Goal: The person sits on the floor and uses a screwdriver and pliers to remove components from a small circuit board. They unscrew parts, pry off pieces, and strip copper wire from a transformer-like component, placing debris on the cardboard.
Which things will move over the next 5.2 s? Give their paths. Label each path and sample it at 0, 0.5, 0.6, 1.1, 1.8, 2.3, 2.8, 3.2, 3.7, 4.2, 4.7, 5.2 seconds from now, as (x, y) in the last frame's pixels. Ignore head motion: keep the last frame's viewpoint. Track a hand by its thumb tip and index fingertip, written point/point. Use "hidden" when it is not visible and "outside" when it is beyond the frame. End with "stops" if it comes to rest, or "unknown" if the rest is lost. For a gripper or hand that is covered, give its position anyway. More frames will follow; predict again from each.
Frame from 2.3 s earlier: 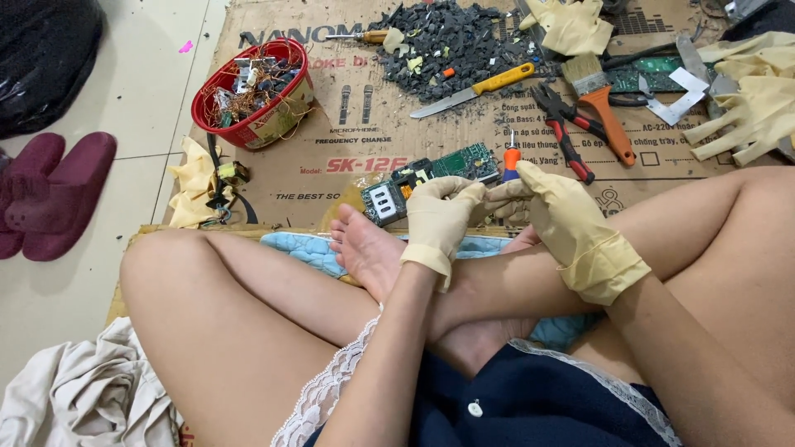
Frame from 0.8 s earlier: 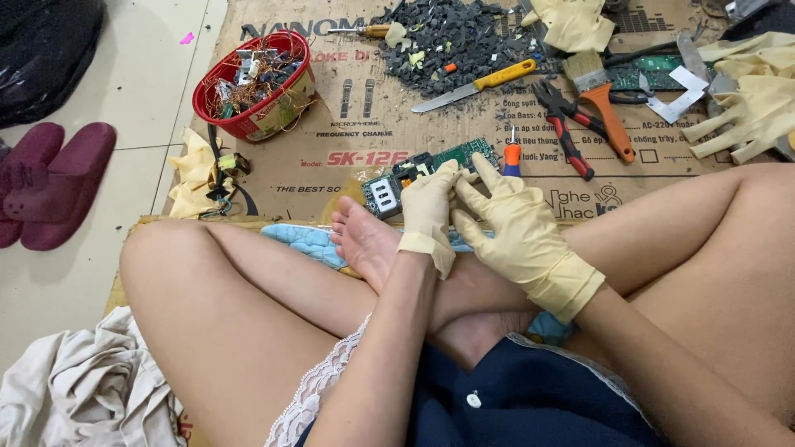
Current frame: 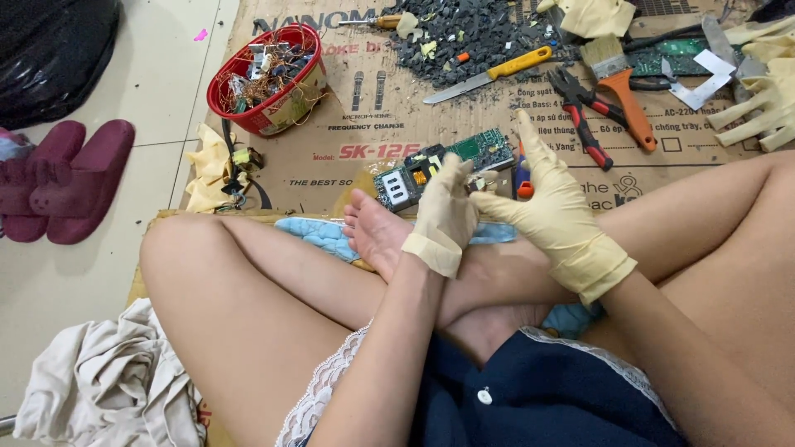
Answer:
orange and blue screwdriver: (523, 171) (523, 171) (523, 171) (523, 171) (523, 171) (515, 158) (533, 149) (629, 101) (615, 113) (584, 121) (569, 115) (542, 121)
small copper-wound transformer: (470, 181) (481, 173) (482, 172) (477, 171) (479, 162) (476, 162) (466, 163) (543, 165) (543, 162) (547, 167) (549, 162) (543, 175)
left hand: (450, 139)/(472, 150) (476, 169)/(482, 159) (476, 170)/(482, 159) (463, 172)/(472, 163) (468, 166)/(472, 157) (470, 164)/(471, 152) (458, 158)/(463, 146) (550, 165)/(555, 156) (547, 171)/(545, 156) (548, 173)/(547, 159) (543, 164)/(541, 162) (545, 186)/(542, 178)
right hand: (466, 196)/(522, 107) (566, 142)/(590, 134) (580, 133)/(599, 144) (558, 137)/(569, 146) (517, 174)/(539, 176) (523, 157)/(548, 163) (524, 158)/(541, 165) (588, 141)/(604, 131) (589, 170)/(591, 157) (589, 171)/(601, 171) (585, 161)/(600, 163) (568, 164)/(591, 161)

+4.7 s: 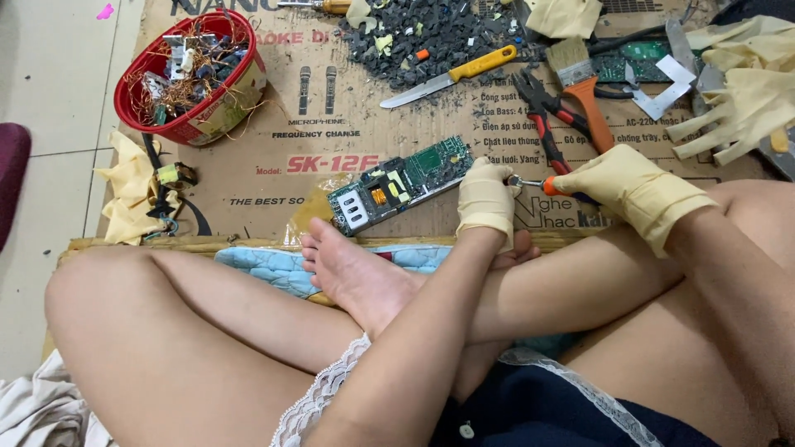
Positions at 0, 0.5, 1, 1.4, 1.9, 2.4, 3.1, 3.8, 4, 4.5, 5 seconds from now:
orange and blue screwdriver: (558, 186) (539, 185) (537, 173) (533, 185) (513, 192) (555, 194) (538, 201) (562, 198) (552, 207) (554, 208) (542, 202)
left hand: (507, 183)/(505, 180) (507, 203)/(504, 193) (512, 202)/(502, 191) (513, 207)/(499, 196) (505, 194)/(498, 186) (512, 197)/(505, 187) (516, 199)/(508, 188) (507, 200)/(509, 176) (513, 204)/(515, 190) (514, 201)/(512, 184) (514, 198)/(513, 181)
right hand: (551, 188)/(564, 189) (533, 188)/(555, 185) (529, 176)/(542, 178) (531, 181)/(550, 190) (515, 202)/(538, 198) (554, 185)/(551, 195) (536, 189)/(540, 206) (558, 197)/(575, 211) (551, 208)/(560, 212) (551, 206)/(561, 228) (544, 197)/(563, 210)

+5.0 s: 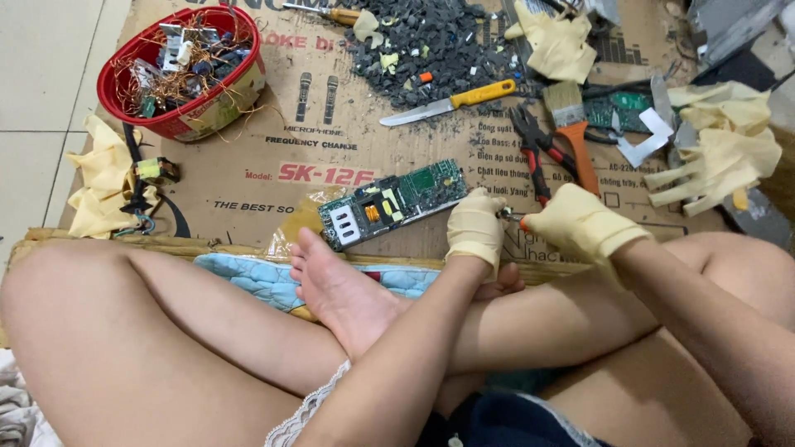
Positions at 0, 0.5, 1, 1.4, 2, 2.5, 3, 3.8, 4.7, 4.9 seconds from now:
small copper-wound transformer: (504, 211) (513, 207) (508, 208) (509, 209) (510, 210) (511, 209) (507, 204) (508, 206) (496, 174) (486, 176)
left hand: (501, 217)/(500, 200) (508, 219)/(509, 203) (503, 222)/(505, 207) (504, 222)/(507, 204) (504, 214)/(507, 204) (506, 206)/(506, 196) (507, 191)/(498, 196) (505, 198)/(499, 196) (507, 180)/(491, 165) (494, 175)/(478, 163)
right hand: (531, 219)/(548, 232) (526, 232)/(537, 242) (535, 232)/(538, 234) (535, 224)/(546, 229) (527, 221)/(542, 229) (533, 216)/(546, 225) (524, 213)/(539, 233) (525, 247)/(535, 253) (520, 215)/(534, 202) (499, 220)/(516, 204)

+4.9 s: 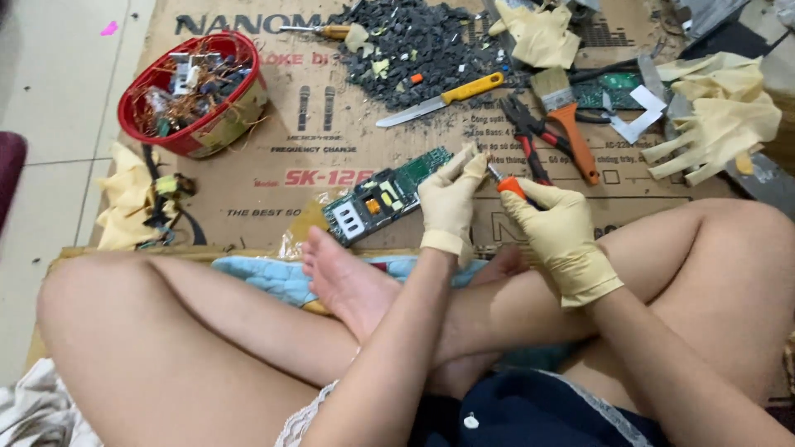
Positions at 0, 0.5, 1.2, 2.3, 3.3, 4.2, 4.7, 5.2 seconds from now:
orange and blue screwdriver: (515, 192) (504, 206) (475, 218) (485, 199) (472, 197) (554, 202) (559, 195) (549, 200)
small copper-wound transformer: (479, 159) (470, 167) (459, 176) (475, 136) (455, 162) (493, 195) stops
left hand: (486, 157)/(471, 148) (471, 171)/(460, 159) (463, 166)/(465, 159) (404, 169)/(362, 135) (445, 150)/(443, 147) (513, 201)/(505, 186) (509, 219)/(495, 187) (502, 202)/(496, 183)
right hand: (491, 196)/(508, 181) (486, 206)/(500, 185) (470, 198)/(468, 209) (478, 187)/(478, 174) (451, 204)/(469, 177) (541, 216)/(553, 196) (555, 204)/(556, 190) (544, 206)/(547, 194)

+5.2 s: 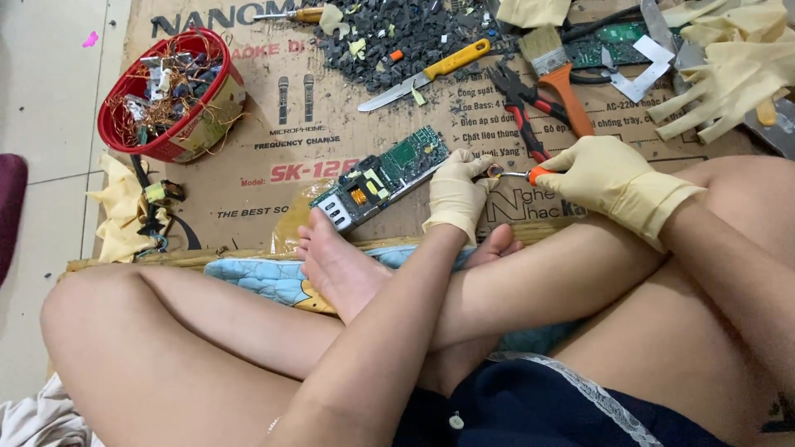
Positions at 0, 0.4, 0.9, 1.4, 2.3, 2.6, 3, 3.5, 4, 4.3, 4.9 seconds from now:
orange and blue screwdriver: (544, 176) (537, 175) (515, 168) (520, 168) (535, 173) (535, 171) (543, 168) (545, 195) (526, 191) (518, 193) (516, 227)
small copper-wound transformer: (493, 171) (494, 173) (490, 175) (497, 170) (498, 170) (498, 167) (488, 159) (492, 185) (497, 188) (496, 188) (478, 166)
left hand: (497, 181)/(490, 162) (492, 183)/(488, 167) (498, 188)/(493, 170) (496, 180)/(496, 163) (496, 169)/(496, 161) (496, 182)/(495, 165) (500, 175)/(490, 160) (489, 200)/(488, 177) (492, 203)/(496, 181) (495, 203)/(494, 183) (481, 172)/(477, 161)
right hand: (538, 183)/(543, 169) (540, 184)/(545, 176) (521, 175)/(528, 176) (521, 182)/(531, 170) (542, 167)/(531, 175) (529, 187)/(541, 181) (532, 178)/(543, 174) (535, 185)/(543, 190) (527, 190)/(541, 195) (519, 190)/(536, 208) (511, 203)/(522, 188)

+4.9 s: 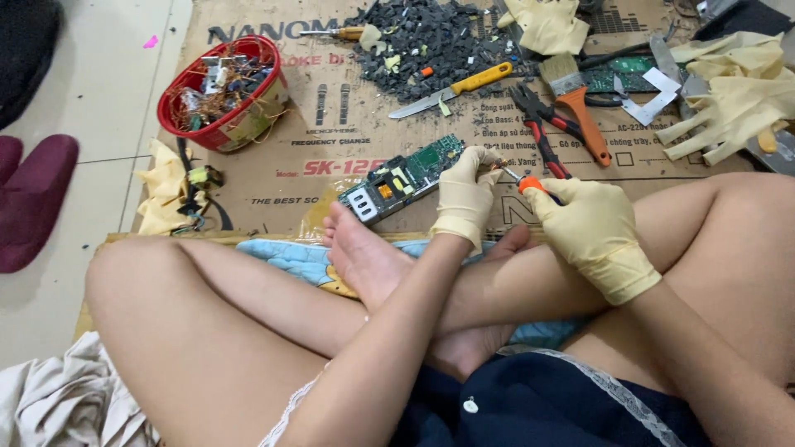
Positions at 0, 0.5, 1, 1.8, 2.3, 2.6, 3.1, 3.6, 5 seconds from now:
orange and blue screwdriver: (535, 189) (529, 233) (517, 206) (516, 213) (530, 194) (493, 212) stops
small copper-wound transformer: (498, 165) (486, 179) (472, 168) (472, 172) (483, 174) (485, 177) (490, 181) (490, 182) (546, 153)
left hand: (500, 171)/(497, 160) (487, 184)/(485, 176) (478, 170)/(473, 165) (475, 172)/(472, 171) (480, 169)/(482, 156) (478, 171)/(478, 169) (486, 176)/(485, 169) (489, 176)/(488, 169) (498, 177)/(497, 156)
right hand: (528, 195)/(539, 184) (524, 204)/(539, 228) (502, 200)/(513, 194) (502, 208)/(516, 189) (523, 184)/(532, 179) (486, 183)/(497, 166) (498, 182)/(496, 185) (500, 183)/(501, 184) (550, 155)/(529, 145)

